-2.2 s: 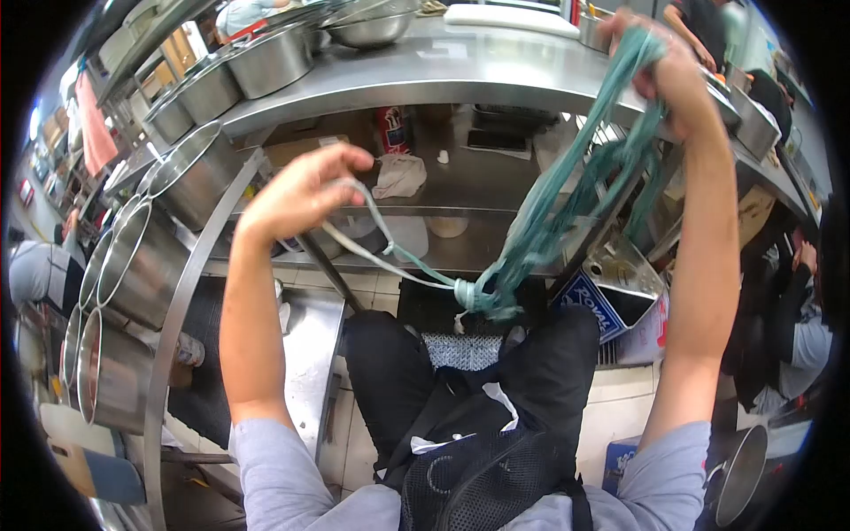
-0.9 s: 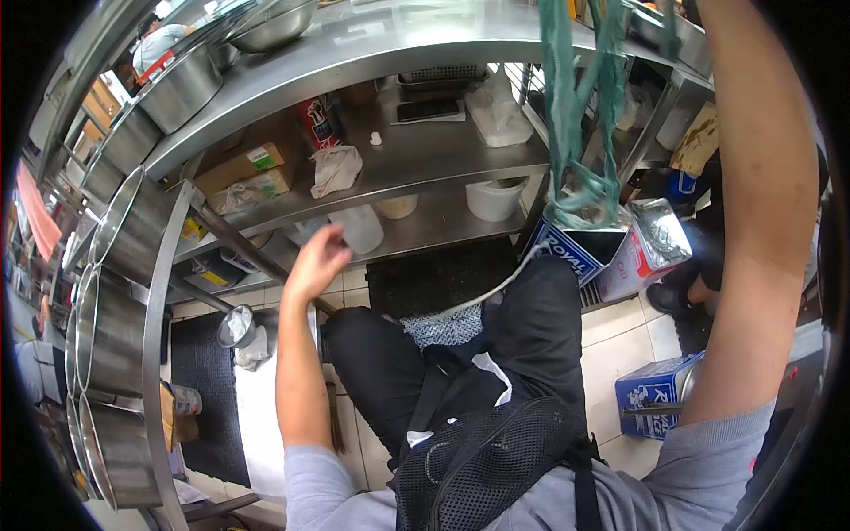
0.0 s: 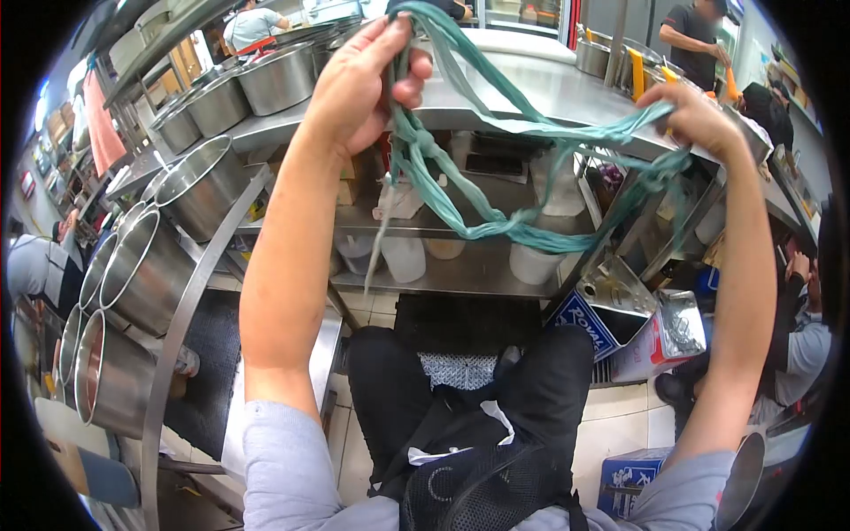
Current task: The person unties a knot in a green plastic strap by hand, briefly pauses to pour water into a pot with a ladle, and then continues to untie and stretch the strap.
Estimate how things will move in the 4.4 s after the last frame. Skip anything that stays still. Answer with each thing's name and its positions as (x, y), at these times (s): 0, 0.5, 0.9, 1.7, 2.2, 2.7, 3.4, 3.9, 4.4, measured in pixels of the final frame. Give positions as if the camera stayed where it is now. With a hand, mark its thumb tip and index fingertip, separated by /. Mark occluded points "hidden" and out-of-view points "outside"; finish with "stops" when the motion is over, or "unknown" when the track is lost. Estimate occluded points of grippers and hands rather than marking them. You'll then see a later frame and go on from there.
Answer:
knotted green plastic strap: (518, 166) (497, 200) (503, 217) (504, 165) (494, 165) (503, 141) (510, 156) (539, 170) (612, 258)
left hand: (406, 20)/(426, 27) (528, 32)/(530, 47) (510, 125)/(505, 104) (377, 119)/(376, 118) (366, 119)/(363, 126) (340, 118)/(339, 126) (318, 110)/(337, 119) (350, 209)/(363, 202) (508, 394)/(510, 369)
right hand: (658, 126)/(645, 108) (576, 186)/(536, 124) (579, 89)/(560, 86) (651, 60)/(643, 52) (659, 72)/(653, 62) (679, 90)/(673, 80) (684, 72)/(668, 85) (709, 56)/(654, 36) (758, 87)/(667, 24)

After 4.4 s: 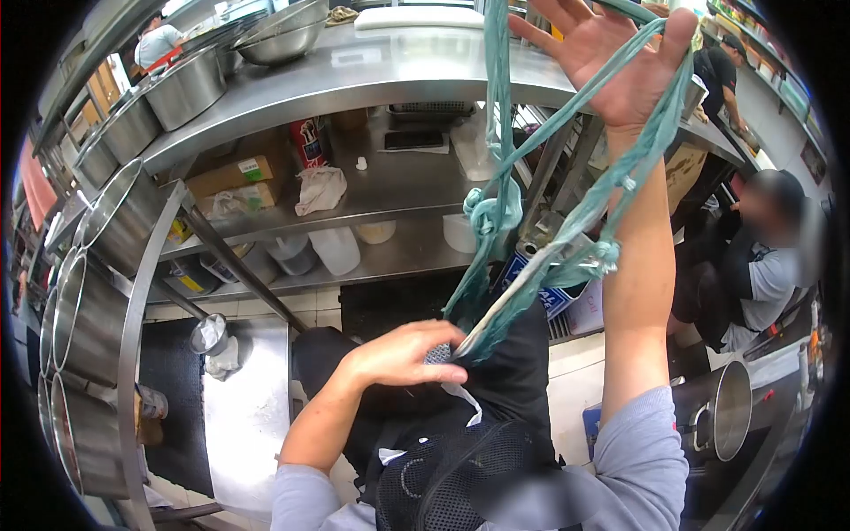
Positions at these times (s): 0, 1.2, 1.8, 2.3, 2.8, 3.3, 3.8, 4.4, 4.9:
knotted green plastic strap: (545, 212) (440, 217) (403, 230) (394, 241) (378, 238) (382, 243) (359, 233) (367, 238) (381, 224)
left hand: (463, 372)/(460, 345) (348, 175)/(361, 164) (348, 188)/(337, 169) (352, 167)/(356, 154) (375, 186)/(371, 169) (363, 183)/(356, 163) (356, 162)/(349, 148) (312, 151)/(318, 149) (240, 166)/(248, 163)
right hand: (693, 21)/outside (496, 137)/(471, 124) (491, 208)/(471, 202) (457, 211)/(451, 184) (401, 199)/(407, 192) (394, 210)/(398, 204) (376, 216)/(391, 191) (429, 203)/(419, 188) (548, 141)/(542, 131)

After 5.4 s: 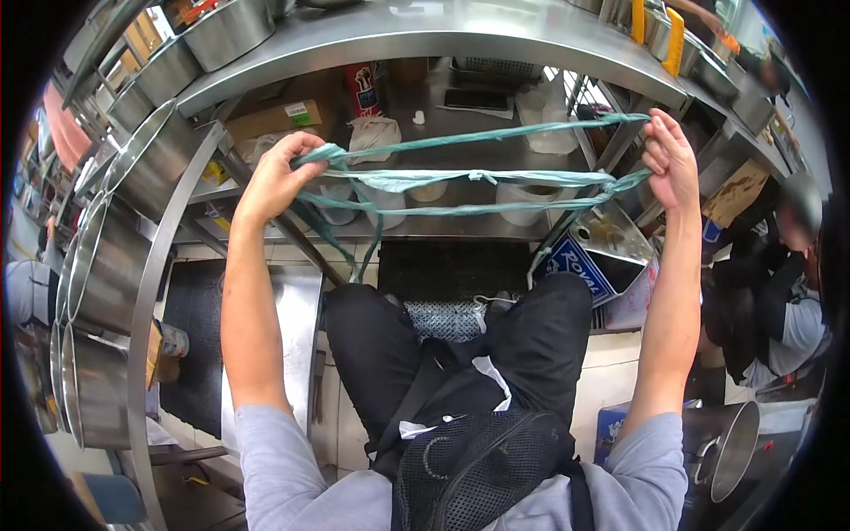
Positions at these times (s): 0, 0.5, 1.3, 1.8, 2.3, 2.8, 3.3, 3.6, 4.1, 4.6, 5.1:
knotted green plastic strap: (465, 178) (489, 208) (510, 197) (510, 189) (483, 170) (515, 231) (493, 215) (478, 211) (479, 207) (471, 243) (483, 224)
left hand: (323, 157)/(321, 139) (343, 171)/(343, 163) (477, 180)/(491, 174) (327, 176)/(336, 179) (285, 249)/(287, 245) (331, 237)/(333, 220) (480, 260)/(476, 198) (450, 204)/(449, 201) (486, 217)/(486, 209) (468, 199)/(461, 192) (468, 201)/(461, 194)
right hand: (664, 118)/(654, 105) (645, 92)/(631, 77) (557, 66)/(530, 50) (718, 75)/(712, 57) (760, 71)/(752, 51) outside outside outside outside (462, 201)/(453, 181) (481, 171)/(483, 180)

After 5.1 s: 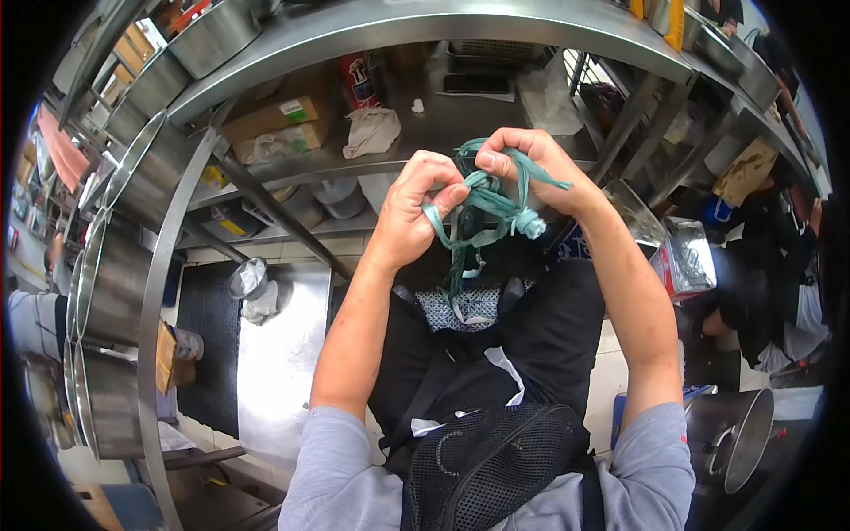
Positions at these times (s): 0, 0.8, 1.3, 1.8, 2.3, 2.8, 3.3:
knotted green plastic strap: (485, 212) (491, 168) (504, 188) (507, 204) (491, 197) (486, 168) (485, 189)
left hand: (468, 189)/(460, 182) (428, 186)/(417, 190) (476, 256)/(478, 201) (480, 167)/(474, 159) (464, 159)/(456, 153) (422, 184)/(416, 169) (481, 170)/(473, 138)
right hand: (480, 157)/(483, 166) (535, 80)/(527, 83) (498, 102)/(486, 110) (515, 108)/(502, 114) (492, 145)/(489, 141) (531, 91)/(524, 89) (486, 113)/(473, 114)

